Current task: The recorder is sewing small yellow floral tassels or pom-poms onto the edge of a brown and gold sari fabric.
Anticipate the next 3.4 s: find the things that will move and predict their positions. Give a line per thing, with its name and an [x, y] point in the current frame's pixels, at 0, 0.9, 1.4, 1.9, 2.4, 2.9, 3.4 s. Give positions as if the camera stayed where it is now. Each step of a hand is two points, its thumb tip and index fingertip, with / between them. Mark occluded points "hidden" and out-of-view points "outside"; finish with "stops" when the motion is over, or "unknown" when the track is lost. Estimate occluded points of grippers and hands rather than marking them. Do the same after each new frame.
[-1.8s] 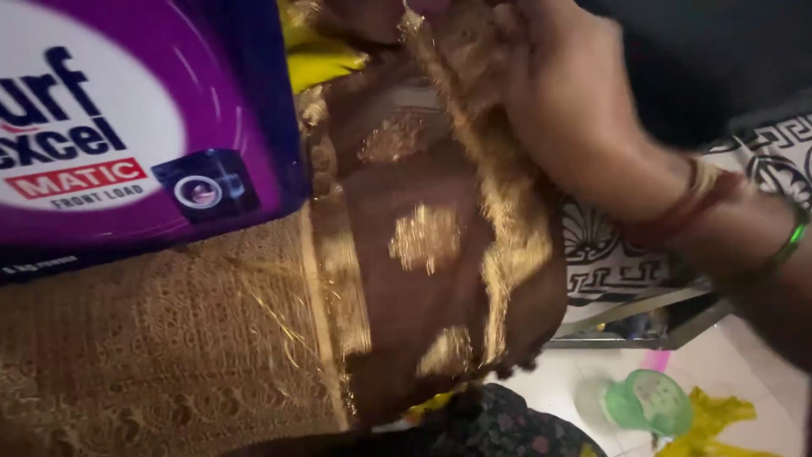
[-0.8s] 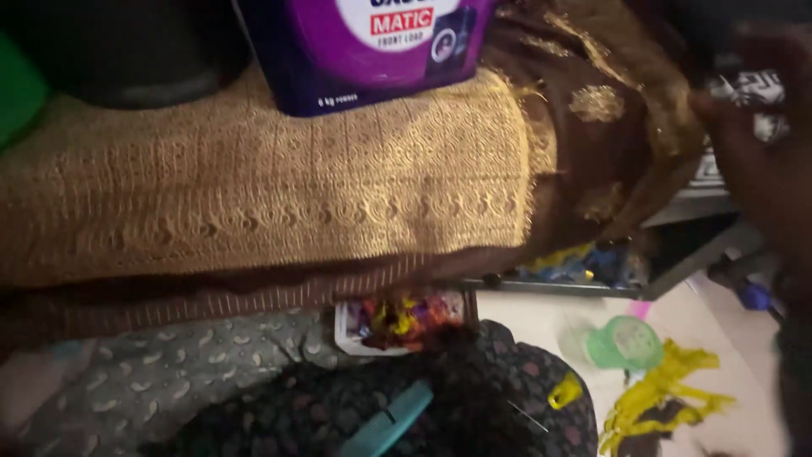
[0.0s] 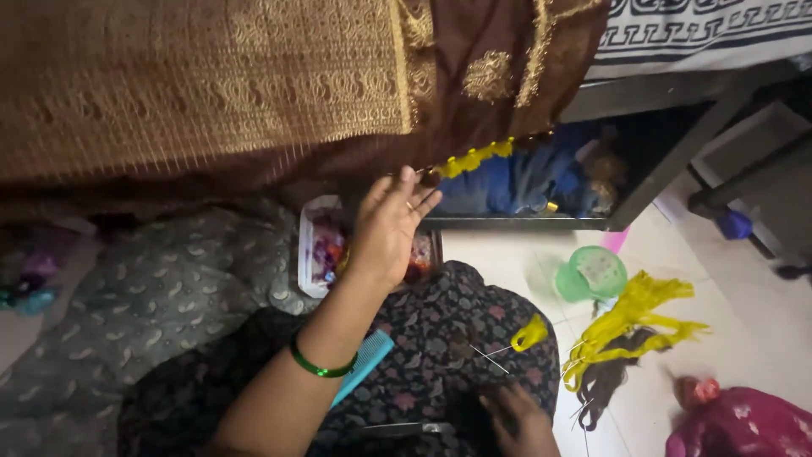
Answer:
brown and gold sari: [279, 83] [314, 105] [314, 105] [301, 77] [274, 101] [283, 105] [287, 104]
small yellow thread tassel: [529, 334] [529, 334] [534, 325] [560, 371] hidden hidden hidden
left hand: [398, 173]/[412, 181] [443, 243]/[450, 246] [383, 227]/[382, 209] [435, 182]/[439, 183] [385, 217]/[389, 217] [392, 228]/[395, 225] [402, 225]/[403, 232]
right hand: [491, 406]/[488, 390] [517, 376]/[511, 352] [526, 365]/[505, 340] [554, 348]/[551, 339] [434, 229]/[430, 228] [427, 228]/[420, 234] [428, 224]/[421, 237]

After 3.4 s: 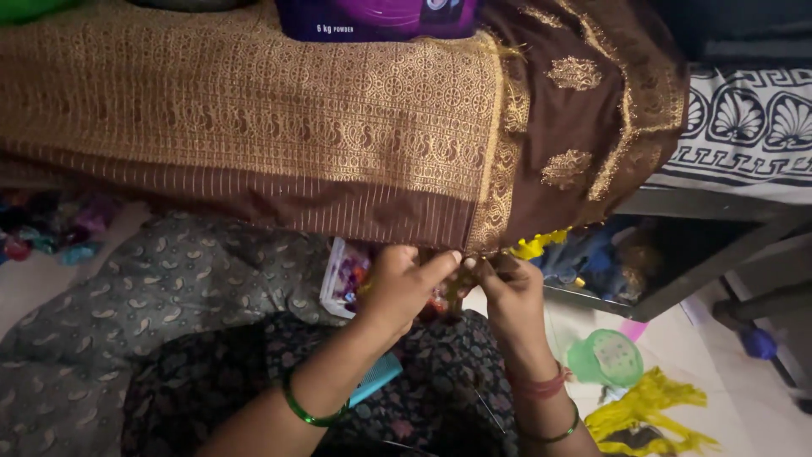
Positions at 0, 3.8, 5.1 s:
brown and gold sari: [374, 133] [342, 132] [379, 137]
small yellow thread tassel: hidden [458, 256] [468, 278]
left hand: [455, 257]/[454, 264] [421, 259]/[426, 252] [469, 252]/[472, 262]
right hand: [476, 261]/[468, 271] [483, 297]/[463, 296] [484, 269]/[465, 276]

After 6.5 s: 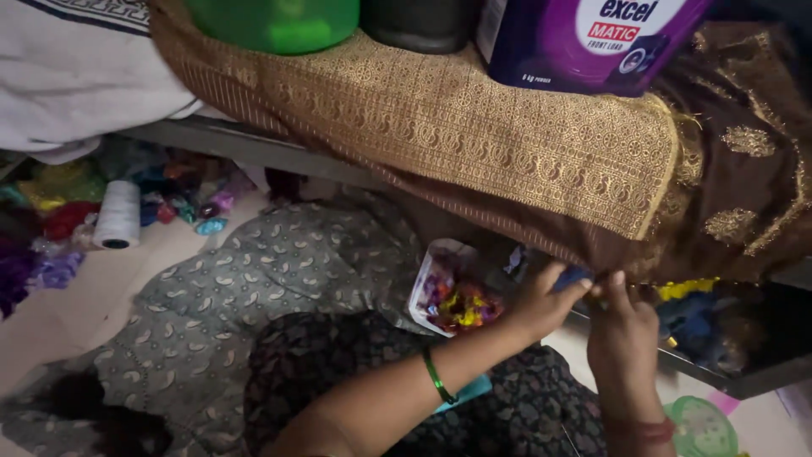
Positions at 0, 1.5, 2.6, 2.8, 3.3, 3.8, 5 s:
brown and gold sari: [533, 159] [523, 169] [529, 154] [515, 149] [514, 143] [525, 152] [512, 151]
turquoise comb: [462, 394] [669, 355] [449, 453] [469, 422] stops
left hand: [587, 275]/[581, 266] [589, 286]/[582, 303] [580, 302]/[585, 315] [571, 303]/[582, 318] [582, 285]/[580, 294] [589, 291]/[595, 295] [560, 268]/[569, 272]
right hand: [622, 277]/[596, 287] [659, 372]/[644, 335] outside/[508, 436] [616, 312]/[592, 312] [592, 297]/[567, 300] [707, 223]/[733, 215] outside

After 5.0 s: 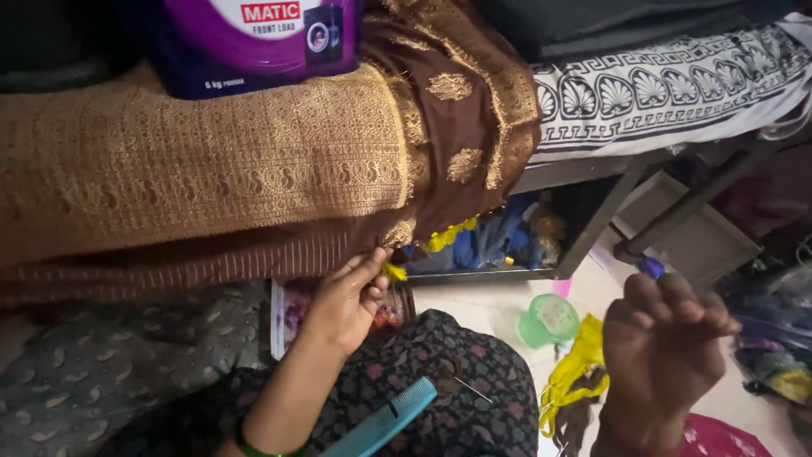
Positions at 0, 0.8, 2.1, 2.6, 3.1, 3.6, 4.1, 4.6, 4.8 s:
small yellow thread tassel: [395, 270] [404, 278] [400, 272] [404, 276] [405, 274] [402, 275] [397, 284] [390, 293] hidden
left hand: [376, 257]/[387, 256] [398, 258]/[410, 264] [387, 255]/[400, 258] [389, 257]/[405, 262] [395, 257]/[407, 262] [390, 257]/[404, 261] [395, 264]/[403, 270] [393, 282]/[395, 274] [379, 278]/[382, 266]
right hand: [716, 333]/[712, 339] [412, 322]/[410, 277] [685, 330]/[679, 327] unknown

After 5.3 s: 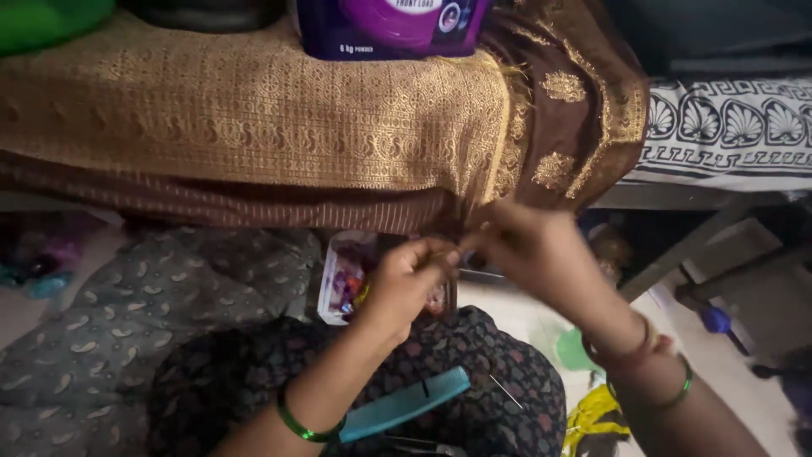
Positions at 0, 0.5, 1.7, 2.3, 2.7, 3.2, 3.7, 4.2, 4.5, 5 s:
brown and gold sari: [387, 133] [389, 138] [381, 133] [377, 144] [381, 147] [387, 144] [390, 139] [395, 149] [394, 152] [386, 147]
left hand: [452, 254]/[455, 251] [452, 260]/[452, 255] [445, 258]/[444, 252] [455, 259]/[451, 254] [446, 251]/[444, 258] [457, 258]/[450, 255] [462, 268]/[464, 260] [455, 266]/[447, 261] [460, 273]/[460, 272] [465, 290]/[464, 279]
right hand: [468, 241]/[467, 225] [495, 270]/[478, 260] [444, 247]/[443, 233] [470, 251]/[469, 254] [473, 252]/[466, 253] [468, 255]/[464, 253] [483, 261]/[475, 250] [470, 271]/[460, 248] [479, 271]/[479, 254] [479, 274]/[479, 267]

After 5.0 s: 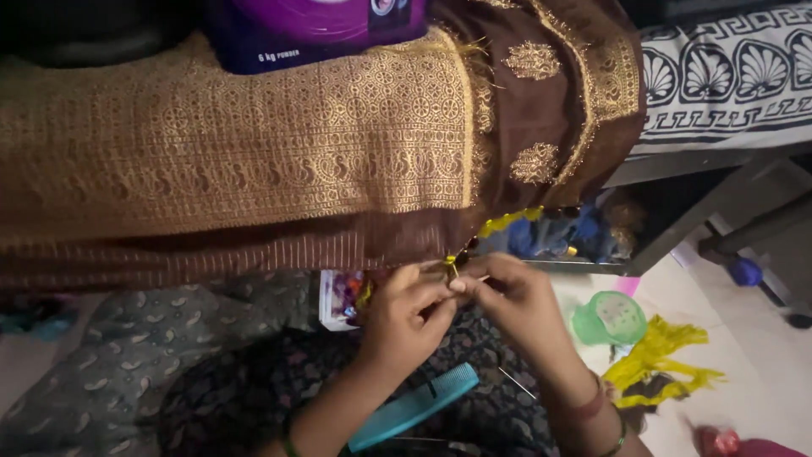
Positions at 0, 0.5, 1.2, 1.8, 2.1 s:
left hand: [453, 300]/[451, 288] [423, 277]/[435, 254] [451, 268]/[452, 263] [431, 275]/[432, 274] [447, 278]/[440, 270]
right hand: [467, 281]/[467, 274] [472, 284]/[469, 270] [483, 294]/[476, 278] [454, 283]/[446, 260] [463, 281]/[458, 264]

